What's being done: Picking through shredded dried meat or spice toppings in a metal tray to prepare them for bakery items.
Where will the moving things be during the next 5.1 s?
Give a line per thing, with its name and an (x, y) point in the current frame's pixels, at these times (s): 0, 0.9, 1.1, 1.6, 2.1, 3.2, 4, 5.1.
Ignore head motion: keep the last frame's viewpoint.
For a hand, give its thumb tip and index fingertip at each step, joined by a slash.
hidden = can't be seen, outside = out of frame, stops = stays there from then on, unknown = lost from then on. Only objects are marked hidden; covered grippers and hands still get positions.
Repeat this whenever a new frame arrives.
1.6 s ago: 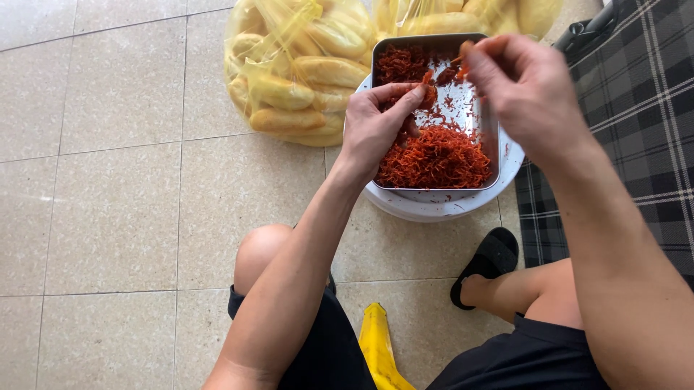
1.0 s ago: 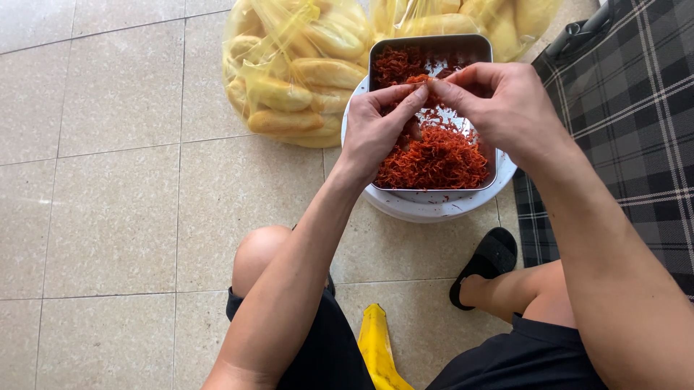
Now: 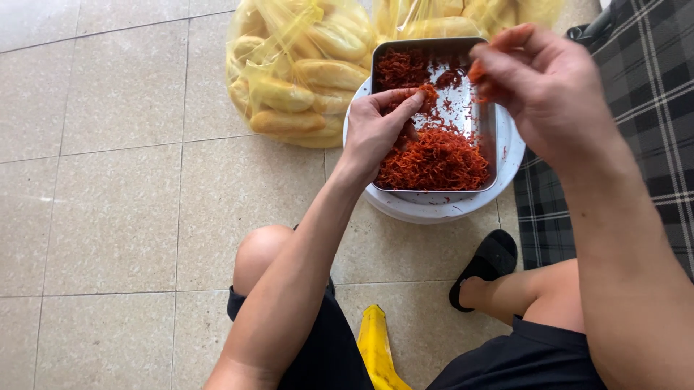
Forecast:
clump of red shredded dried meat: (426, 97) (426, 92) (427, 92) (423, 88) (429, 88) (432, 86) (433, 88) (428, 118)
left hand: (418, 96)/(422, 95) (417, 90)/(425, 87) (417, 91)/(426, 88) (409, 84)/(416, 83) (415, 86)/(425, 79) (420, 88)/(431, 86) (424, 93)/(434, 86) (419, 112)/(424, 106)
right hand: (489, 54)/(482, 50) (451, 84)/(442, 82) (439, 87)/(440, 99) (448, 83)/(445, 89) (445, 83)/(442, 96) (445, 86)/(441, 86) (442, 82)/(442, 91) (452, 116)/(443, 100)

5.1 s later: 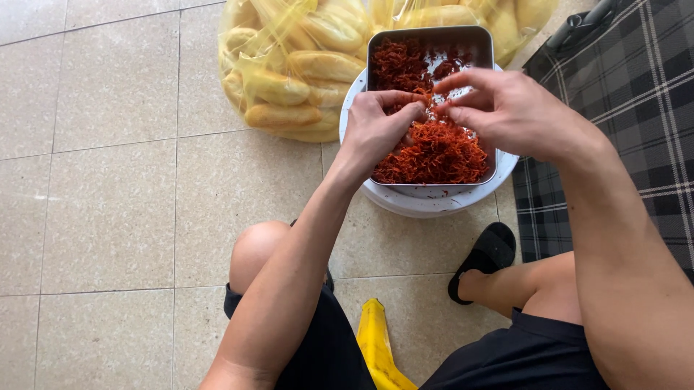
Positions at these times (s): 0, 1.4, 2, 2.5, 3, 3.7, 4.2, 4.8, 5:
clump of red shredded dried meat: (428, 110) (429, 132) (423, 129) (417, 131) (429, 112) (428, 110) (424, 103) stops
left hand: (419, 105)/(424, 99) (420, 130)/(422, 125) (412, 123)/(410, 124) (401, 126)/(398, 123) (422, 118)/(426, 112) (421, 113)/(421, 105) (420, 108)/(418, 97) (419, 105)/(424, 98) (420, 105)/(426, 98)
right hand: (453, 108)/(443, 92) (436, 136)/(426, 102) (439, 140)/(432, 125) (429, 153)/(428, 145) (440, 121)/(437, 111) (440, 115)/(441, 104) (436, 108)/(437, 96) (434, 91)/(435, 94) (435, 90)/(435, 96)

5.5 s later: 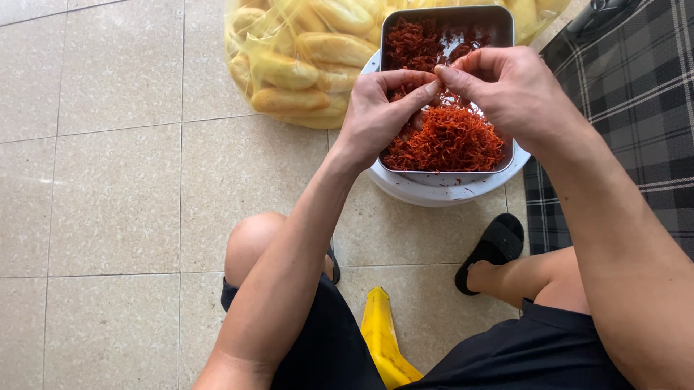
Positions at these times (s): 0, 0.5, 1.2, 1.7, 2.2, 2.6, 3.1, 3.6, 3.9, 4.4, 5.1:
clump of red shredded dried meat: (439, 83) (422, 70) (424, 79) (415, 92) (439, 83) (442, 75) (452, 74) (443, 71) (448, 76) (449, 74) (441, 66)
left hand: (435, 88)/(439, 82) (417, 71)/(423, 67) (416, 77)/(420, 79) (417, 87)/(413, 87) (428, 80)/(435, 86) (432, 78)/(437, 71) (443, 77)/(450, 70) (439, 74)/(445, 65) (443, 81)/(448, 69) (440, 77)/(445, 71) (428, 69)/(433, 61)
right hand: (448, 70)/(445, 80) (455, 58)/(450, 75) (449, 79)/(453, 80) (398, 156)/(415, 159) (451, 82)/(450, 74) (468, 73)/(465, 67) (466, 72)/(459, 68) (455, 62)/(452, 64) (460, 62)/(458, 69) (460, 62)/(454, 77) (520, 20)/(509, 7)

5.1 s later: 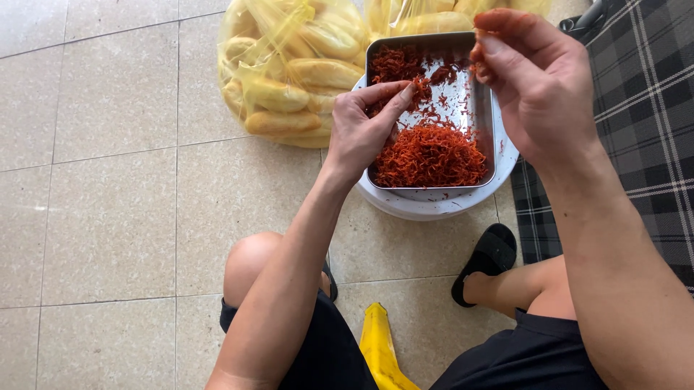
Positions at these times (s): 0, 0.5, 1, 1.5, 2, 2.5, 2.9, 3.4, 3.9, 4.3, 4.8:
clump of red shredded dried meat: (420, 89) (421, 90) (433, 86) (424, 85) (427, 89) (422, 93) (421, 93) (423, 93) (420, 89) (423, 93) (414, 99)
left hand: (408, 92)/(412, 84) (410, 94)/(416, 85) (422, 100)/(425, 87) (419, 98)/(419, 84) (416, 101)/(421, 93) (410, 97)/(414, 89) (412, 97)/(419, 90) (413, 98)/(420, 90) (411, 96)/(418, 86) (414, 105)/(416, 93) (399, 88)/(418, 94)
right hand: (486, 48)/(476, 36) (452, 66)/(448, 72) (447, 75)/(439, 83) (461, 64)/(451, 73) (442, 76)/(430, 92) (464, 59)/(451, 68) (447, 74)/(444, 74) (446, 81)/(442, 68) (433, 89)/(430, 95) (443, 79)/(440, 88) (433, 96)/(429, 88)

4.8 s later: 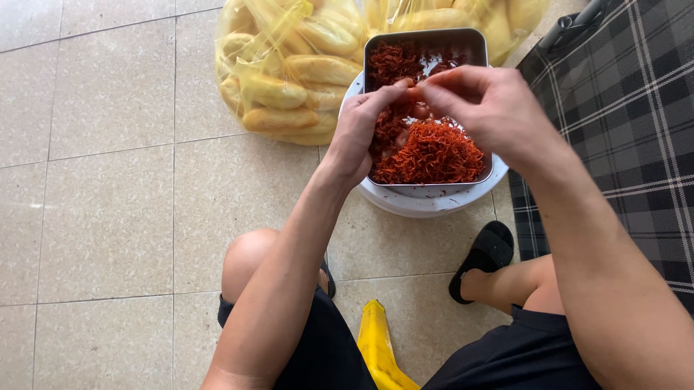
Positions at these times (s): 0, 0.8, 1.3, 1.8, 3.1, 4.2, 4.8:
clump of red shredded dried meat: (413, 94) (424, 96) (426, 96) (427, 89) (403, 85) (414, 83) (423, 87)
left hand: (398, 84)/(417, 90) (408, 94)/(422, 93) (412, 109)/(424, 94) (413, 97)/(424, 93) (391, 87)/(399, 81) (401, 89)/(407, 87) (409, 94)/(414, 88)
right hand: (432, 92)/(428, 83) (435, 85)/(439, 85) (450, 71)/(449, 70) (443, 69)/(441, 75) (446, 66)/(438, 79) (478, 41)/(469, 48) (433, 76)/(436, 82)

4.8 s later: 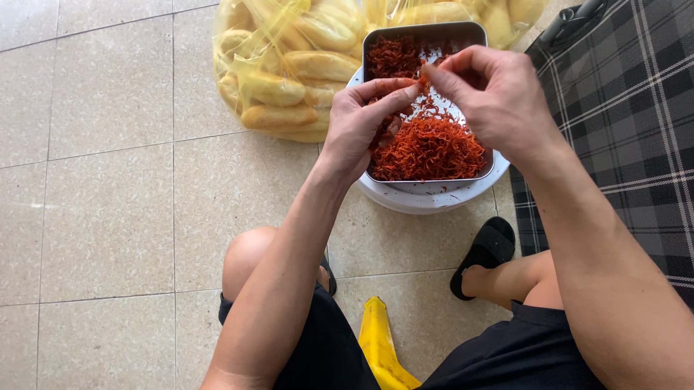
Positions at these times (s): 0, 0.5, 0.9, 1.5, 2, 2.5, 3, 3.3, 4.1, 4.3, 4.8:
right hand: (432, 72)/(435, 78) (438, 74)/(436, 70) (441, 62)/(442, 73) (431, 85)/(429, 79) (454, 66)/(447, 66) (431, 79)/(432, 85) (461, 55)/(449, 69) (431, 82)/(432, 90) (451, 67)/(443, 78) (468, 57)/(458, 62) (445, 72)/(437, 76)

